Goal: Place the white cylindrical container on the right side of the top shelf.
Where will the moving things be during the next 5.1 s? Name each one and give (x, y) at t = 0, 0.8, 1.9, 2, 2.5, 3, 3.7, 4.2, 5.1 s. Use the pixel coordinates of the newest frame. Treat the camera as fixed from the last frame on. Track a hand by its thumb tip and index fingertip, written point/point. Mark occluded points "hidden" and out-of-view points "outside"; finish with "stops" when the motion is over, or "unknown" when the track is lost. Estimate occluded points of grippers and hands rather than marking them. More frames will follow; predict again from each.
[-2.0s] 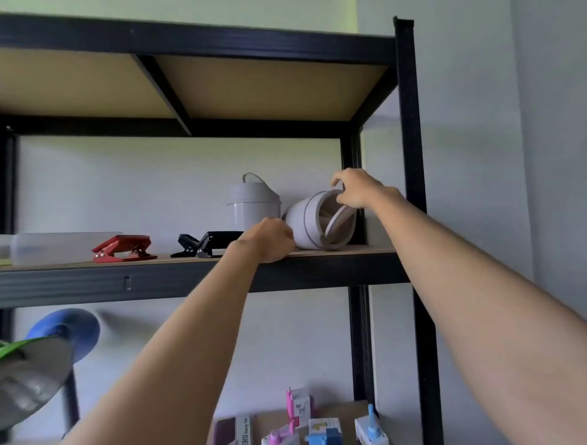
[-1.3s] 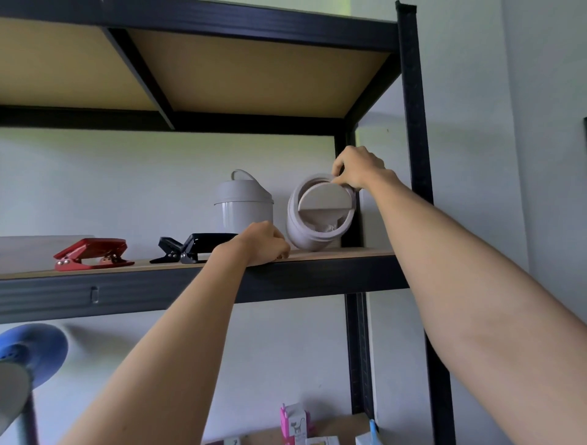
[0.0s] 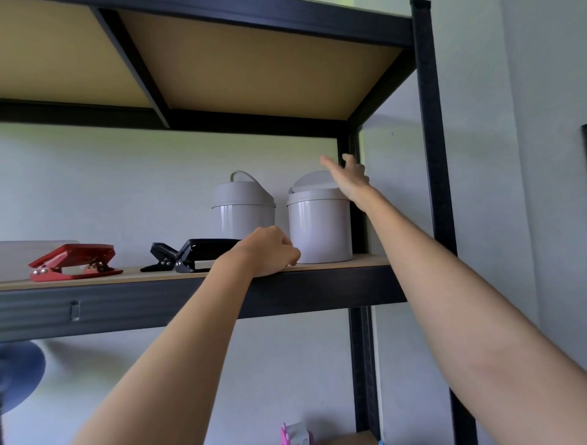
white swing-lid container: (244, 208) (244, 208) (244, 208) (244, 208) (253, 227) (249, 228) (254, 228) (258, 226) (249, 224)
left hand: (294, 257)/(293, 269) (292, 247)/(283, 262) (293, 242)/(284, 259) (289, 231)/(280, 248) (258, 189)/(242, 172) (276, 198)/(255, 191) (264, 189)/(246, 185) (240, 185)/(246, 190) (257, 209)/(243, 194)
right hand: (322, 159)/(341, 160) (321, 200)/(319, 193) (314, 214)/(325, 180) (308, 206)/(322, 175) (291, 252)/(300, 257) (293, 260)/(300, 261) stops

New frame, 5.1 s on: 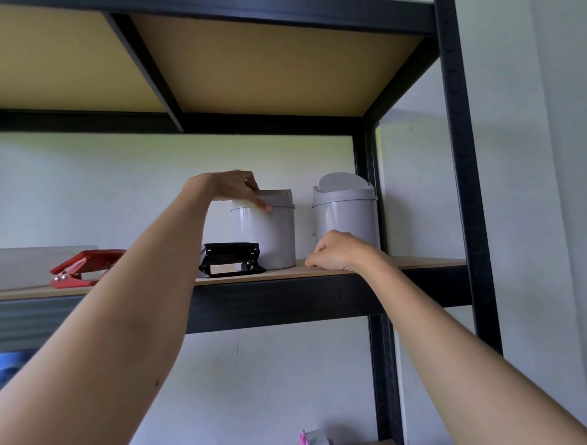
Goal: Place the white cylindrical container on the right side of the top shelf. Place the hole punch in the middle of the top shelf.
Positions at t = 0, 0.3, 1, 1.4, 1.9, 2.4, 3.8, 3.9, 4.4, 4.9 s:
large black hole punch: (230, 258) (230, 258) (230, 258) (230, 258) (230, 258) (230, 258) (230, 258) (230, 258) (230, 258) (220, 265)
left hand: (272, 211)/(258, 195) (268, 211)/(258, 196) (283, 186)/(272, 190) (281, 163)/(271, 169) (308, 253)/(306, 260) (309, 255)/(305, 266) (306, 229)/(301, 240) (297, 226)/(295, 231) (223, 253)/(218, 239) (194, 245)/(221, 248)
right hand: (309, 262)/(318, 266) (311, 263)/(320, 268) (312, 262)/(320, 266) (319, 244)/(323, 253) (326, 211)/(338, 171) (321, 218)/(328, 187) (318, 213)/(326, 179) (312, 212)/(318, 185) (288, 257)/(296, 267) (289, 252)/(300, 270)

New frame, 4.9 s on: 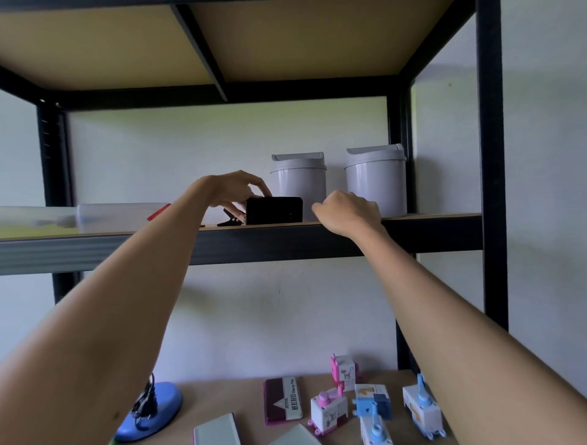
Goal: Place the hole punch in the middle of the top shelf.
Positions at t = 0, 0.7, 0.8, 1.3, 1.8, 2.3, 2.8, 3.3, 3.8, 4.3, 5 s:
large black hole punch: (274, 210) (271, 208) (271, 209) (272, 210) (272, 210) (262, 212) stops
small black hole punch: (230, 218) (230, 218) (230, 218) (230, 218) (230, 218) (230, 218) (230, 218) (225, 215) (225, 212) (224, 211) (217, 213)
left hand: (246, 201)/(267, 204) (254, 207)/(268, 214) (256, 204)/(270, 214) (265, 208)/(276, 204) (267, 210)/(280, 204) (261, 194)/(268, 188) (198, 218)/(209, 221) (201, 222)/(212, 224) stops
right hand: (324, 206)/(333, 220) (322, 206)/(333, 218) (322, 206)/(333, 218) (321, 204)/(332, 216) (322, 204)/(332, 218) (321, 207)/(333, 218) (231, 182)/(230, 183) (220, 213)/(234, 207) (245, 203)/(236, 209) (232, 216)/(244, 207) (241, 209)/(236, 205)

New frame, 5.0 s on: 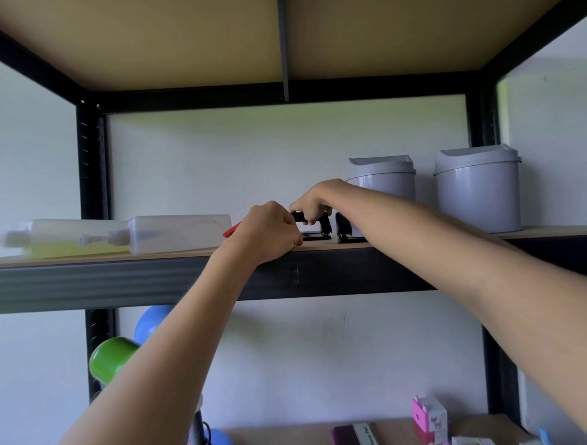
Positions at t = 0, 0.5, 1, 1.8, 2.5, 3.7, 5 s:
small black hole punch: (313, 227) (312, 228) (287, 229) stops
red hole punch: (231, 230) (231, 230) (231, 230) (243, 228) (240, 229) (234, 232) (235, 233)
left hand: (293, 237)/(300, 239) (290, 237)/(301, 238) (243, 194)/(256, 188) (233, 215)/(239, 217) (235, 209)/(240, 237) (221, 227)/(247, 217) (116, 239)/(126, 243)
right hand: (312, 221)/(300, 217) (312, 222)/(291, 215) (315, 186)/(290, 185) (309, 229)/(292, 231) (307, 228)/(294, 222) (309, 227)/(293, 227) (263, 203)/(258, 208)

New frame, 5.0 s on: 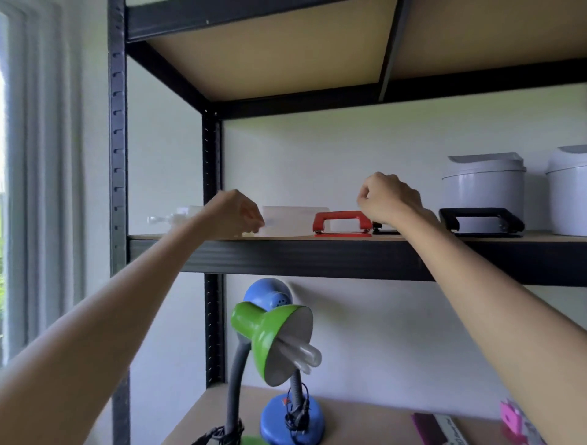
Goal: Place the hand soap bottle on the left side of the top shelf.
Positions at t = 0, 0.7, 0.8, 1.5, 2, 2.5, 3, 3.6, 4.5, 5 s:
nearly empty translucent pump bottle: (289, 221) (263, 216) (258, 216) (288, 196) (302, 196) (302, 196) (298, 196) (295, 196) (270, 194) (270, 194)
pump bottle with yellow soap: (185, 217) (185, 217) (185, 217) (185, 217) (185, 217) (185, 217) (185, 217) (185, 217) (185, 217) (212, 222)
left hand: (253, 224)/(260, 228) (246, 223)/(235, 242) (246, 221)/(240, 242) (254, 221)/(253, 236) (252, 221)/(253, 236) (252, 221)/(253, 235) (251, 222)/(252, 236) (249, 221)/(252, 235) (217, 207)/(208, 193) (183, 232)/(171, 224)

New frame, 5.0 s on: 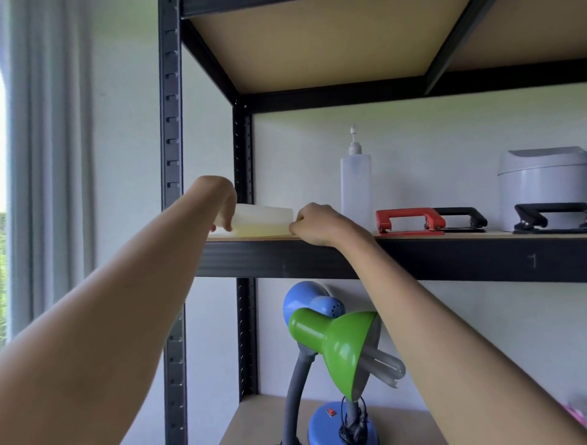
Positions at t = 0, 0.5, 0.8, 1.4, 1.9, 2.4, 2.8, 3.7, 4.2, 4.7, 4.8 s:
pump bottle with yellow soap: (257, 221) (257, 221) (262, 210) (272, 193) (279, 198) (275, 199) (276, 198) (278, 199) stops
left hand: (230, 233)/(212, 224) (228, 226)/(207, 223) (230, 208)/(215, 208) (264, 152)/(252, 135) (295, 169)/(276, 138) (292, 192)/(253, 154) (280, 190)/(262, 170) (280, 172)/(271, 131) (278, 173)/(278, 131) (281, 191)/(270, 184) (280, 191)/(277, 188)

